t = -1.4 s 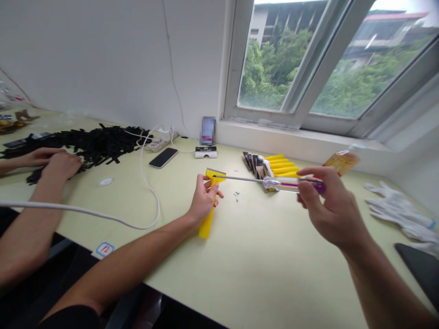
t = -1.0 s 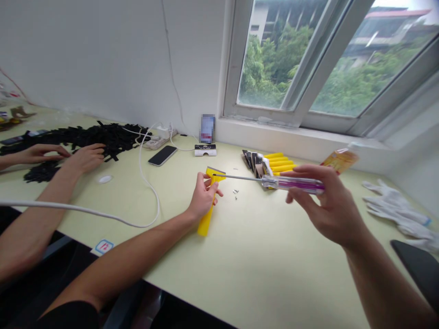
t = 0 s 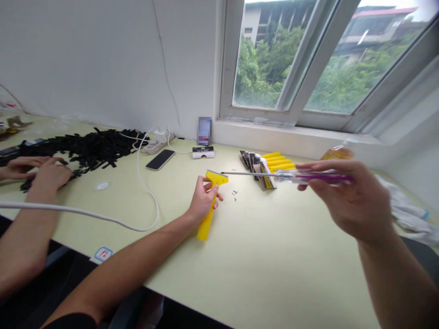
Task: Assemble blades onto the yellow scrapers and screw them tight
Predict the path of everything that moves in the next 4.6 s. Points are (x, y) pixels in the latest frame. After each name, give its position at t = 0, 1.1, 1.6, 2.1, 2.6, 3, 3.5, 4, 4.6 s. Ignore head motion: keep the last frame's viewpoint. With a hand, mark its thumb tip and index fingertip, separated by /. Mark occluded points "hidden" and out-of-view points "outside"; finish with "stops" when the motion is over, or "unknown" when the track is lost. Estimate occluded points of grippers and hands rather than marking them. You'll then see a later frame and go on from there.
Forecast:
purple-handled screwdriver: (287, 176) (282, 184) (284, 182) (296, 176) (295, 177) (295, 176) (297, 176) (290, 176) (292, 174)
small dark screw: hidden (236, 200) (238, 197) (234, 186) (234, 187) (233, 187) (233, 185) (230, 185) (229, 182)
left hand: (223, 183)/(211, 182) (222, 186)/(214, 181) (222, 187)/(215, 182) (226, 193)/(224, 187) (227, 193)/(226, 188) (226, 192)/(225, 188) (225, 192)/(224, 187) (227, 192)/(227, 187) (223, 189)/(224, 184)
right hand: (305, 183)/(314, 169) (290, 179)/(296, 171) (294, 178)/(300, 169) (315, 172)/(327, 163) (314, 172)/(326, 162) (316, 171)/(327, 161) (318, 170)/(330, 161) (310, 172)/(323, 165) (316, 171)/(328, 162)

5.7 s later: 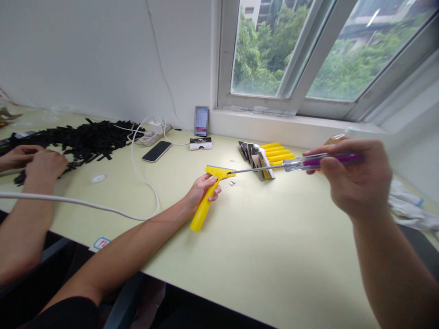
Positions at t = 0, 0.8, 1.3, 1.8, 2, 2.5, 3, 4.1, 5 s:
purple-handled screwdriver: (294, 164) hidden hidden (294, 171) (294, 170) (277, 173) (273, 168) (281, 167) (274, 167)
left hand: (220, 179)/(219, 175) (223, 180)/(222, 174) (224, 181)/(221, 173) (224, 181)/(221, 172) (225, 182)/(221, 173) (222, 176)/(216, 171) (216, 172)/(212, 167) (219, 175)/(216, 170) (218, 177)/(215, 171)

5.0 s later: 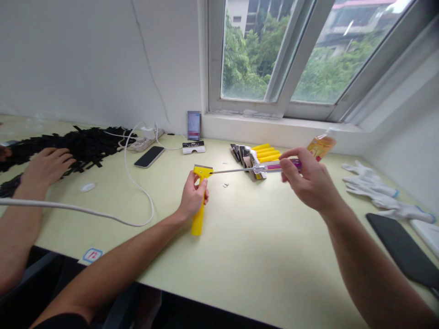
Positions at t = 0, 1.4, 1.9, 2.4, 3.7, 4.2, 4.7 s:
yellow scraper: (200, 198) (197, 196) (201, 195) (202, 198) (233, 169) (254, 169) (267, 157)
purple-handled screwdriver: (259, 168) (270, 164) (241, 209) stops
black and white cardboard blade sleeve: (193, 147) (193, 147) (193, 147) (193, 147) (193, 147) (193, 147) (203, 136)
left hand: (209, 180)/(206, 175) (206, 176)/(203, 172) (212, 179)/(209, 174) (215, 181)/(211, 176) (240, 157)/(235, 154) (205, 147)/(191, 139) (212, 145)/(198, 128)
right hand: (277, 165)/(279, 159) (283, 166)/(285, 158) (255, 223)/(254, 215) (263, 174)/(263, 167) (236, 180)/(229, 169) (248, 173)/(248, 163) (262, 163)/(262, 155)

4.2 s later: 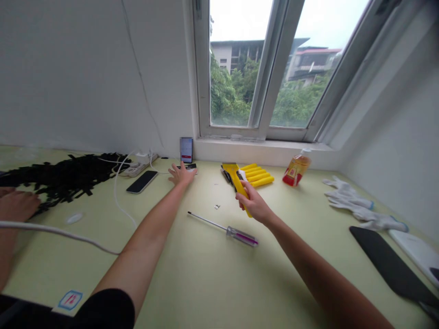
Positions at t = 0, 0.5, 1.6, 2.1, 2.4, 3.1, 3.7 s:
yellow scraper: (241, 189) (251, 178) (236, 187) (219, 198) (221, 212) (265, 185) (260, 188)
black and white cardboard blade sleeve: (188, 167) (196, 160) (217, 191) (223, 180) (236, 179) (252, 185) (245, 190)
left hand: (197, 169)/(184, 162) (204, 167)/(190, 153) (245, 218)/(218, 188) (240, 201)/(231, 171) (242, 204)/(243, 170) (247, 176)/(249, 168) (232, 180)/(238, 176)
right hand: (237, 194)/(236, 183) (247, 183)/(247, 176) (231, 199)/(228, 186) (241, 198)/(235, 172) (244, 185)/(244, 174) (281, 175)/(277, 171) (266, 198)/(256, 182)

